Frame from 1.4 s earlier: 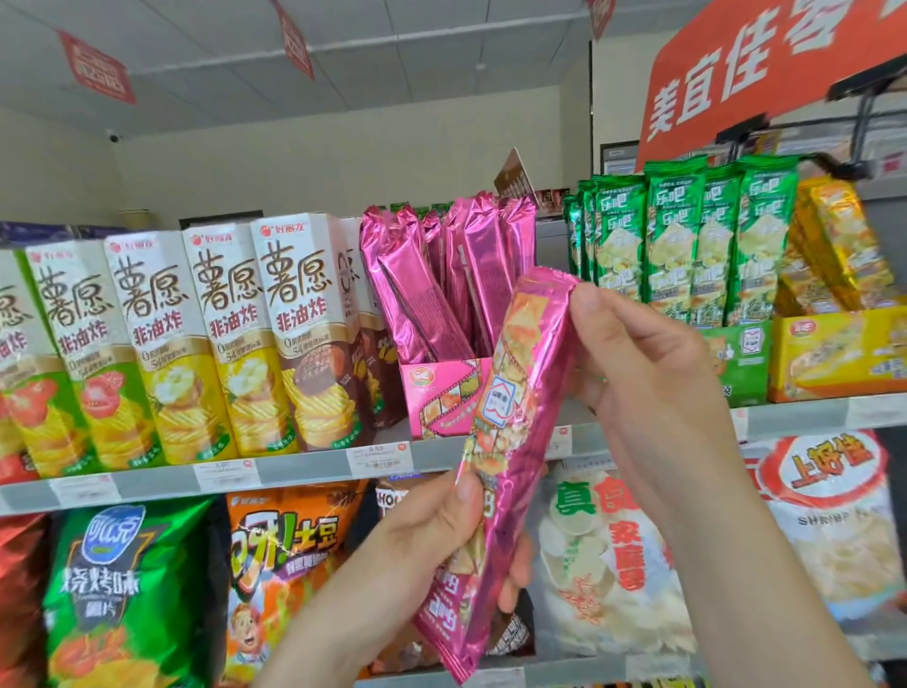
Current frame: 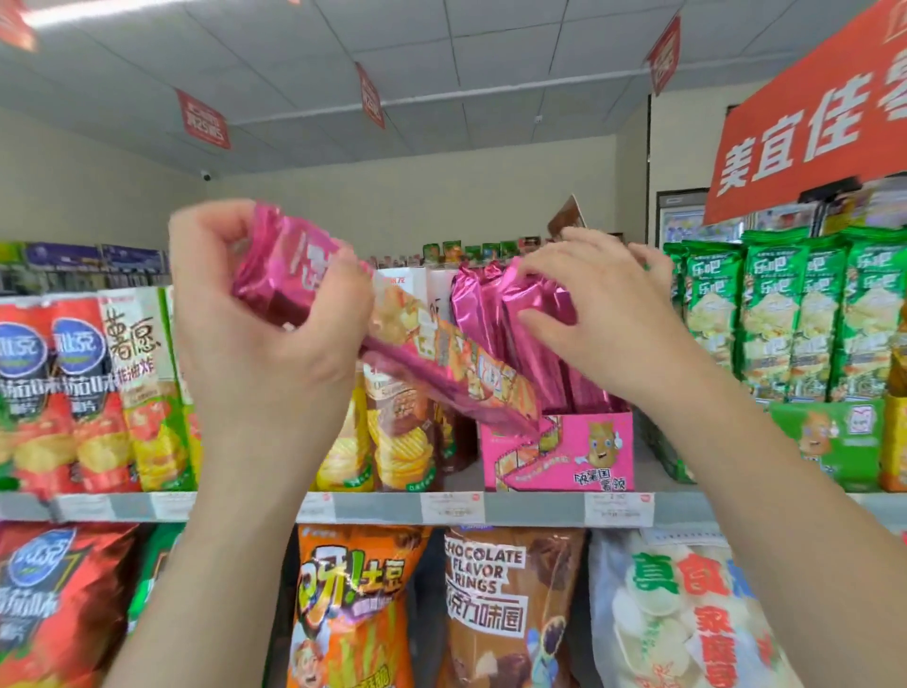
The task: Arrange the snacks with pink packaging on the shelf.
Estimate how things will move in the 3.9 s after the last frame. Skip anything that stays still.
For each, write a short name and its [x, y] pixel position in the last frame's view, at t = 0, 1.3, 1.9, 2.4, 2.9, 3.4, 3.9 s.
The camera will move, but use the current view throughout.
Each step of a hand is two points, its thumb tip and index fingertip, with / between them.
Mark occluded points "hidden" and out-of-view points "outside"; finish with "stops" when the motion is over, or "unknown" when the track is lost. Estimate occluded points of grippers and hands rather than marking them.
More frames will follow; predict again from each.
long pink snack pack: [397, 333] [500, 343] hidden hidden hidden hidden hidden
long pink snack pack: hidden hidden [435, 222] [523, 520] [559, 522] [524, 491] [504, 456]
left hand: [350, 241]/[298, 217] [504, 282]/[506, 244] [442, 182]/[356, 87] [485, 442]/[458, 374] [566, 452]/[545, 408] [482, 419]/[486, 382] [500, 427]/[502, 395]
right hand: [518, 309]/[511, 267] [532, 295]/[532, 246] [544, 310]/[551, 252] [594, 562]/[543, 502] [620, 624]/[570, 583] [637, 651]/[580, 566] [591, 635]/[599, 550]

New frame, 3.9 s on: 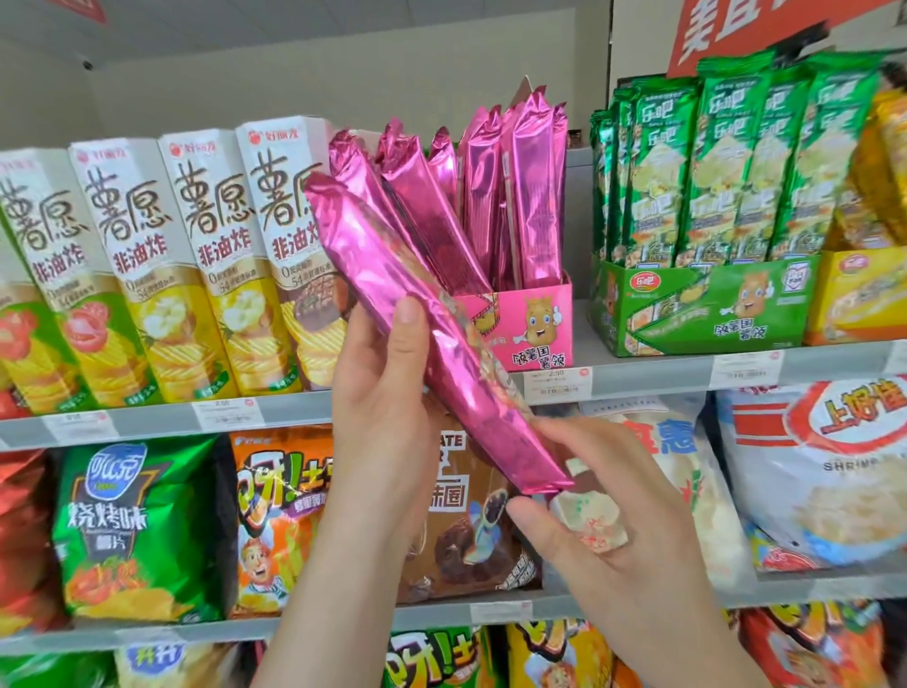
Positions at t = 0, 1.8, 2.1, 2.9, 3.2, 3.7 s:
long pink snack pack: [432, 338] [295, 310] [247, 289] [424, 144] [446, 222] [441, 223]
right hand: [518, 497]/[529, 419] [475, 234]/[476, 251] [333, 202]/[325, 76] [468, 167]/[468, 105] [506, 138]/[547, 1] [543, 311]/[534, 305]

